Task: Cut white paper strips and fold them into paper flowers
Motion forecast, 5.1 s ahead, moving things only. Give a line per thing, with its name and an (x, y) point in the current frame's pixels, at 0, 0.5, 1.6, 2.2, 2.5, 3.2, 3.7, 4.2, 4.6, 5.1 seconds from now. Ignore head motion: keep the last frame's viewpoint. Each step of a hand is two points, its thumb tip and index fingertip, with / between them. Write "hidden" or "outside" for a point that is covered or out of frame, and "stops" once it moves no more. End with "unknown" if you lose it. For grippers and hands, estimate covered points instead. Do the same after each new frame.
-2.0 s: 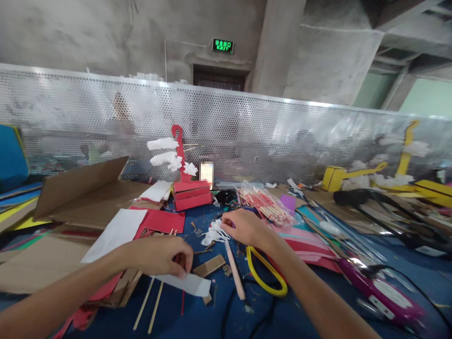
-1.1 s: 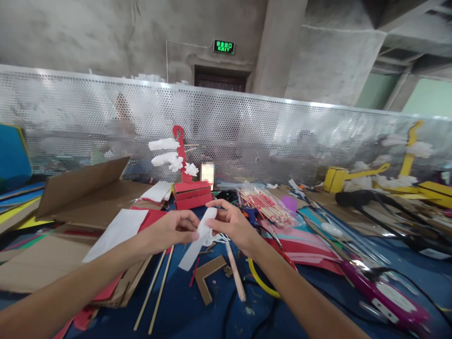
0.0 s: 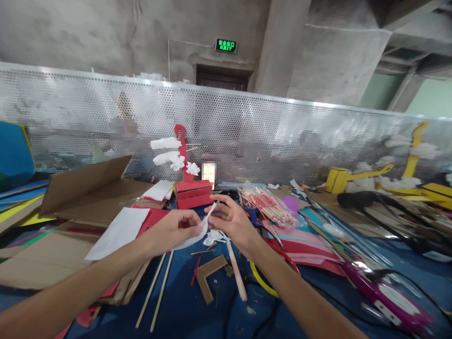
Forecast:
white paper strip: (201, 234) (199, 225) (199, 226) (199, 231) (199, 230) (199, 230) (200, 228) (200, 228) stops
right hand: (210, 220)/(212, 201) (200, 228)/(203, 229) (204, 224)/(202, 231) (204, 225)/(204, 227) stops

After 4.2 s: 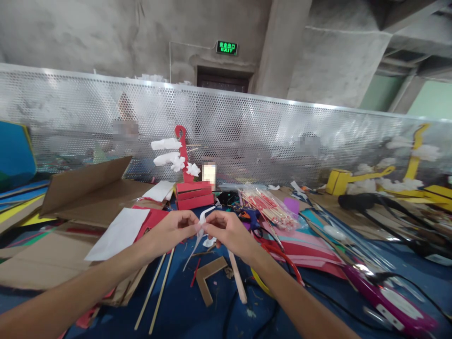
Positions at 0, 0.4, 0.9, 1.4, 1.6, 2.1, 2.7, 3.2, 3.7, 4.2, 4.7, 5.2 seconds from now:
white paper strip: (200, 229) (199, 227) (200, 225) (204, 222) (198, 224) (211, 210) (230, 200) (222, 210) (200, 234) (194, 232) (199, 243) (197, 243)
white paper strip: (198, 232) (198, 231) (197, 230) (200, 228) (194, 226) (176, 200) (189, 220) (181, 254) (178, 256) stops
left hand: (202, 225)/(197, 231) (198, 222)/(195, 227) (198, 223)/(194, 228) (203, 231)/(202, 232) (193, 223)/(196, 226) (174, 202)/(173, 205) (191, 220)/(192, 218) (187, 240)/(188, 228) (196, 220)/(197, 213) (198, 234)/(202, 221) (199, 242)/(196, 243) (196, 249)/(197, 249)
right hand: (204, 227)/(205, 228) (204, 225)/(206, 227) (204, 224)/(203, 227) (204, 229)/(202, 233) (207, 228)/(206, 233) (222, 216)/(222, 221) (238, 197)/(235, 199) (222, 209)/(222, 207) (202, 235)/(201, 236) (203, 236)/(201, 235) (199, 254)/(194, 240) (201, 243)/(198, 244)

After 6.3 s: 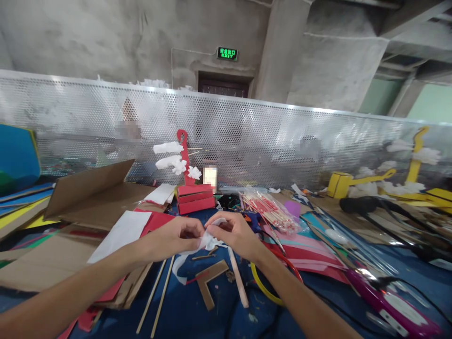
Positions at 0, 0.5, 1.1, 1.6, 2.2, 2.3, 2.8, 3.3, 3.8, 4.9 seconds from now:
white paper strip: (208, 235) (210, 232) (195, 231) (198, 232) (202, 233) (202, 233) (201, 236) (200, 234) (202, 233) (201, 229)
left hand: (202, 245)/(202, 244) (204, 242)/(206, 236) (199, 223)/(200, 222) (200, 226)/(202, 222) (198, 226)/(202, 222) (198, 225)/(201, 224) (198, 230)/(198, 235) (202, 231)/(200, 236) (203, 231)/(200, 236) (201, 226)/(199, 232)
right hand: (209, 229)/(207, 230) (209, 228)/(206, 226) (202, 234)/(200, 224) (199, 238)/(197, 244) (202, 234)/(202, 239) (202, 235)/(203, 239) (203, 238)/(203, 238) (202, 240)/(202, 239) (204, 232)/(201, 233) (207, 228)/(205, 228)

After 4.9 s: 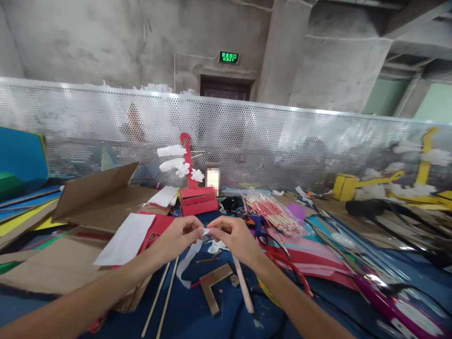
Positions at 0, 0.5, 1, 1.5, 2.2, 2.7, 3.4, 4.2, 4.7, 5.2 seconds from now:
right hand: (211, 231)/(209, 231) (215, 222)/(217, 241) (209, 233)/(208, 235) (210, 229)/(212, 238) (215, 228)/(214, 232) (211, 230)/(211, 234) (210, 233)/(210, 239) (210, 234)/(212, 233) (213, 231)/(214, 242) (214, 231)/(213, 240)

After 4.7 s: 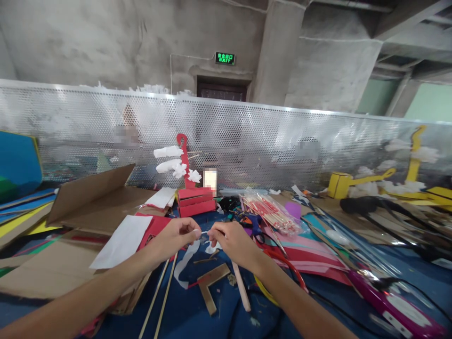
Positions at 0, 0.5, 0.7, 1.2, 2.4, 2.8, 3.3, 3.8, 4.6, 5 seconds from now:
white paper strip: (205, 233) (205, 233) (205, 234) (204, 234) (207, 234) (221, 231) (221, 236) hidden hidden hidden
white paper strip: (182, 263) (182, 263) (182, 263) (182, 263) (182, 263) (183, 264) (189, 251) (201, 241) (200, 247) (204, 239)
left hand: (202, 232)/(198, 237) (203, 233)/(199, 238) (202, 233)/(198, 237) (201, 232)/(198, 237) (203, 232)/(202, 235) (200, 252)/(200, 236) (187, 252)/(198, 240) (202, 237)/(203, 233) (206, 241)/(206, 240) (205, 237)/(200, 243)
right hand: (210, 231)/(210, 242) (210, 231)/(210, 240) (209, 233)/(208, 240) (208, 235)/(208, 234) (215, 235)/(208, 234) (228, 231)/(223, 229) (235, 243)/(226, 236) (210, 259)/(205, 228) (208, 242)/(213, 239) (212, 237)/(209, 229)

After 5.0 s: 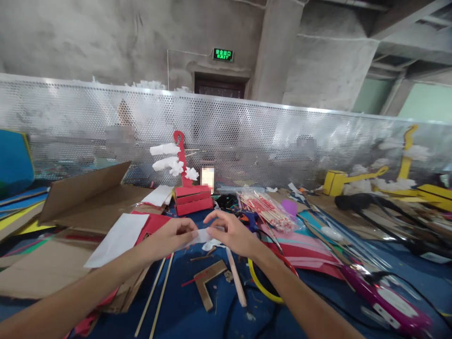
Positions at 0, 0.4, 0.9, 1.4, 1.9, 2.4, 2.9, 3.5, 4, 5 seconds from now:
white paper strip: (201, 236) (202, 242) (191, 244) (191, 258) (193, 250) (201, 250) (206, 240) (209, 235) (192, 233) (194, 239)
left hand: (201, 234)/(196, 241) (204, 240)/(198, 245) (199, 240)/(200, 245) (200, 245)/(198, 247) (200, 246)/(198, 249) (196, 257)/(202, 259) (203, 249)/(204, 249) (203, 244)/(209, 235) (199, 226)/(198, 226) (193, 226)/(196, 220)
right hand: (208, 234)/(205, 226) (210, 240)/(202, 239) (207, 234)/(206, 238) (205, 243)/(202, 243) (203, 246)/(202, 246) (206, 243)/(203, 245) (208, 233)/(205, 234) (207, 229)/(210, 231) (202, 239)/(201, 221) (200, 239)/(200, 247)

